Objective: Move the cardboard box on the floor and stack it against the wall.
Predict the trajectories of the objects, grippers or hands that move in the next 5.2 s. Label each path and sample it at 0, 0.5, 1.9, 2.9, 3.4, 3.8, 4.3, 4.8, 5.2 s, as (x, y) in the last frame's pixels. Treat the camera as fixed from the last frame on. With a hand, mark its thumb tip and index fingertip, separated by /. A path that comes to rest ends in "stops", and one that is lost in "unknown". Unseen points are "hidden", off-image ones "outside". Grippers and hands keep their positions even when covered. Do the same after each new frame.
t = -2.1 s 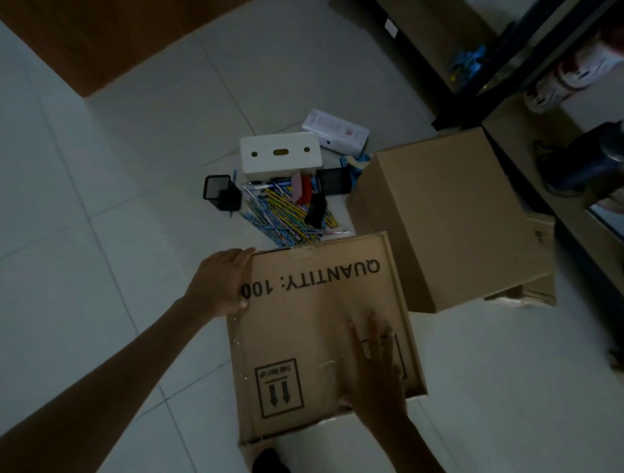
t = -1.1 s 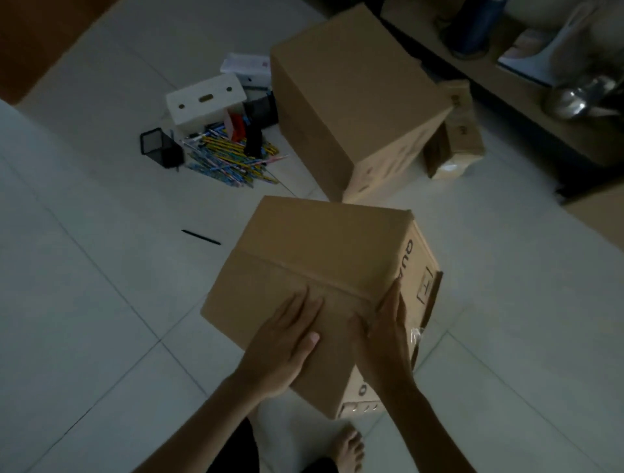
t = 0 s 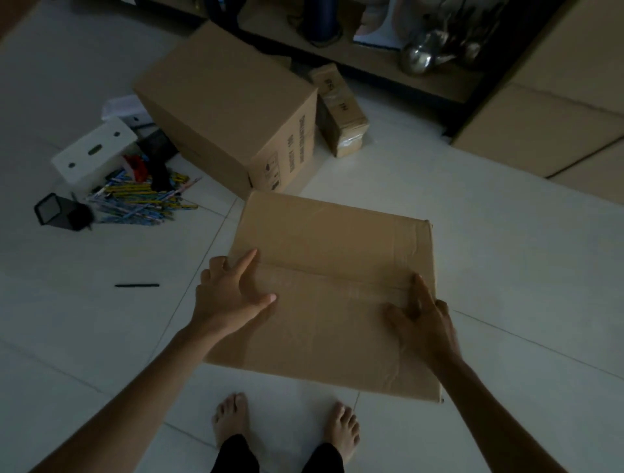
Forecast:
large cardboard box printed QUANTITY: 100: (330, 293) (438, 245) hidden hidden hidden hidden hidden hidden hidden
left hand: (275, 293)/(252, 245) (435, 148)/(365, 7) unknown
right hand: (384, 301)/(419, 270) outside unknown

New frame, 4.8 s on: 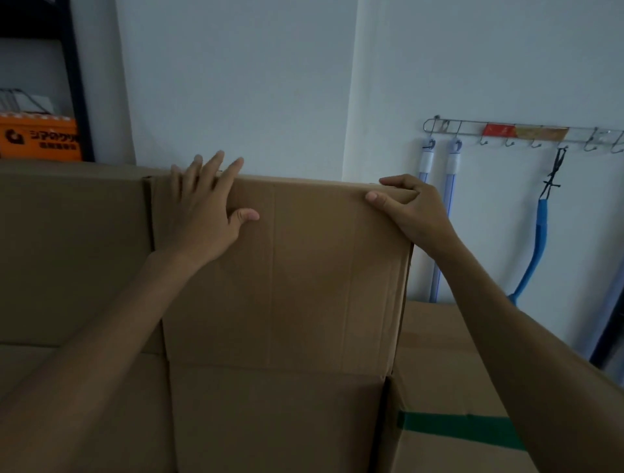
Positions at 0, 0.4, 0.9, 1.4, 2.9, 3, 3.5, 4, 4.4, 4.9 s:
large cardboard box printed QUANTITY: 100: (280, 276) (297, 279) (297, 279) hidden hidden hidden hidden hidden hidden hidden
left hand: (256, 207)/(239, 159) (219, 248)/(207, 185) outside unknown
right hand: (368, 194)/(377, 181) (318, 240)/(340, 197) outside outside outside outside outside outside outside outside

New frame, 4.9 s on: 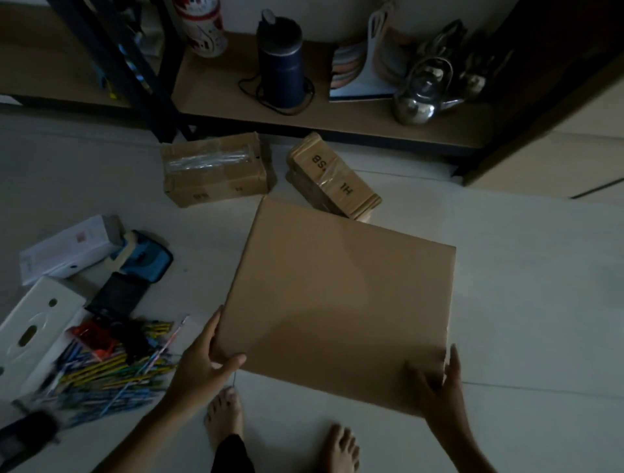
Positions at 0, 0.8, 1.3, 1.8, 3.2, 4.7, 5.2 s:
large plain cardboard box: (336, 302) (404, 359) (393, 365) (387, 354) hidden hidden hidden
left hand: (247, 358)/(222, 306) (319, 369)/(281, 317) (301, 318)/(276, 308) (317, 355)/(294, 307) unknown
right hand: (404, 367)/(446, 340) (522, 392)/(530, 383) (494, 329)/(503, 336) (453, 356)/(490, 323) unknown

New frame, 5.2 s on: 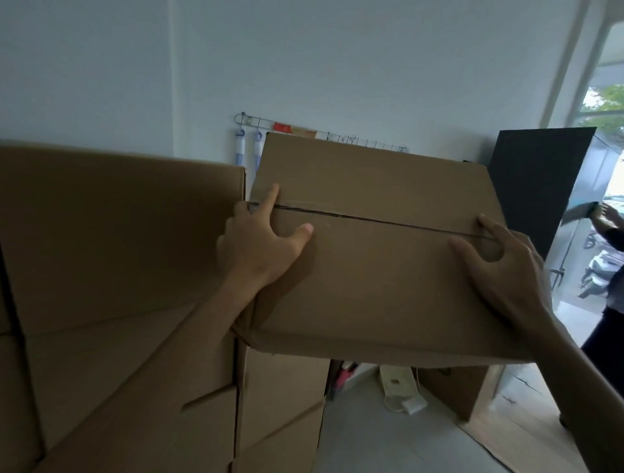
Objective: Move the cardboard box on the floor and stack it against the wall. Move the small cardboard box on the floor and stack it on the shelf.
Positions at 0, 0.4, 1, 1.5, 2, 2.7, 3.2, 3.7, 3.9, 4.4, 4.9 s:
large plain cardboard box: (385, 249) (359, 230) (330, 237) (321, 221) (322, 213) (338, 215) (338, 215) hidden hidden hidden hidden
left hand: (311, 221)/(273, 177) (312, 198)/(282, 171) (311, 168)/(296, 172) (323, 193)/(303, 178) (303, 189)/(289, 167) (319, 251)/(301, 237) outside unknown
right hand: (457, 240)/(482, 213) (410, 207)/(419, 195) (356, 181)/(355, 183) (357, 166)/(345, 168) (350, 185)/(348, 173) (339, 244)/(347, 219) (282, 394)/(251, 376) outside outside unknown

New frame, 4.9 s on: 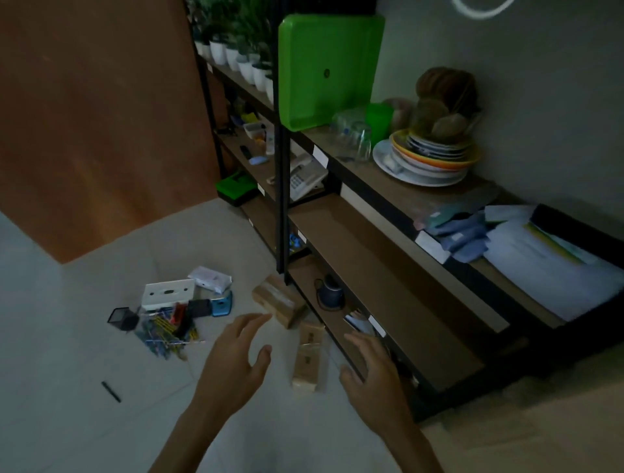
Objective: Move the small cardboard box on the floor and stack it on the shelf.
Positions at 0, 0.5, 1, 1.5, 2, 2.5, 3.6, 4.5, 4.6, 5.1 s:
small cardboard box printed HUE SB: (308, 357) (308, 357) (308, 357) (300, 351) (285, 354) (284, 353) (278, 362) (271, 302) (282, 299) (380, 290)
left hand: (271, 344)/(269, 316) (286, 327)/(286, 314) (301, 363)/(302, 347) (299, 375)/(290, 361) (269, 377)/(265, 364) (290, 379)/(271, 364) (262, 363)/(253, 355) (211, 287)/(207, 270) (213, 282)/(210, 263) (299, 277)/(295, 233)
right hand: (338, 363)/(339, 333) (320, 349)/(320, 335) (310, 367)/(315, 358) (295, 370)/(299, 363) (295, 360)/(299, 353) (288, 371)/(290, 365) (298, 349)/(300, 341) (305, 316)/(318, 284) (315, 319)/(333, 283) (505, 392)/(554, 339)

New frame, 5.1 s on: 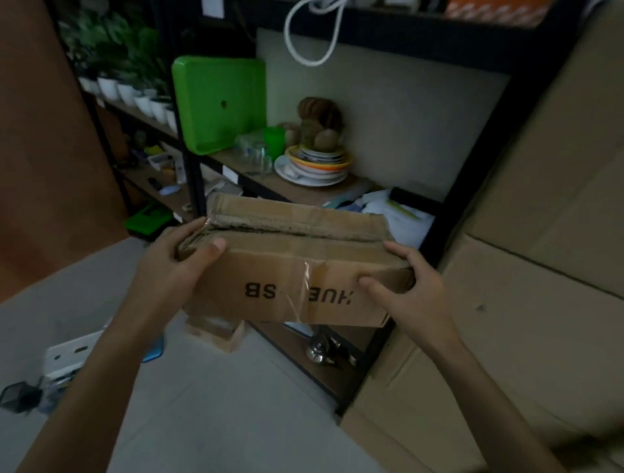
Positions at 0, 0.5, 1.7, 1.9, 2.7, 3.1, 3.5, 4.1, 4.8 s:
small cardboard box printed HUE SB: (294, 261) (397, 200) (622, 15) (616, 0) outside outside outside hidden hidden
left hand: (217, 233)/(210, 208) (351, 123)/(328, 95) outside outside outside (420, 87)/(431, 22) (233, 197)/(237, 159) (160, 228)/(164, 215) (174, 298)/(177, 291)
right hand: (361, 279)/(381, 242) (584, 216)/outside outside outside outside (551, 73)/outside (272, 214)/(289, 169) (209, 233)/(219, 217) (213, 311)/(217, 301)

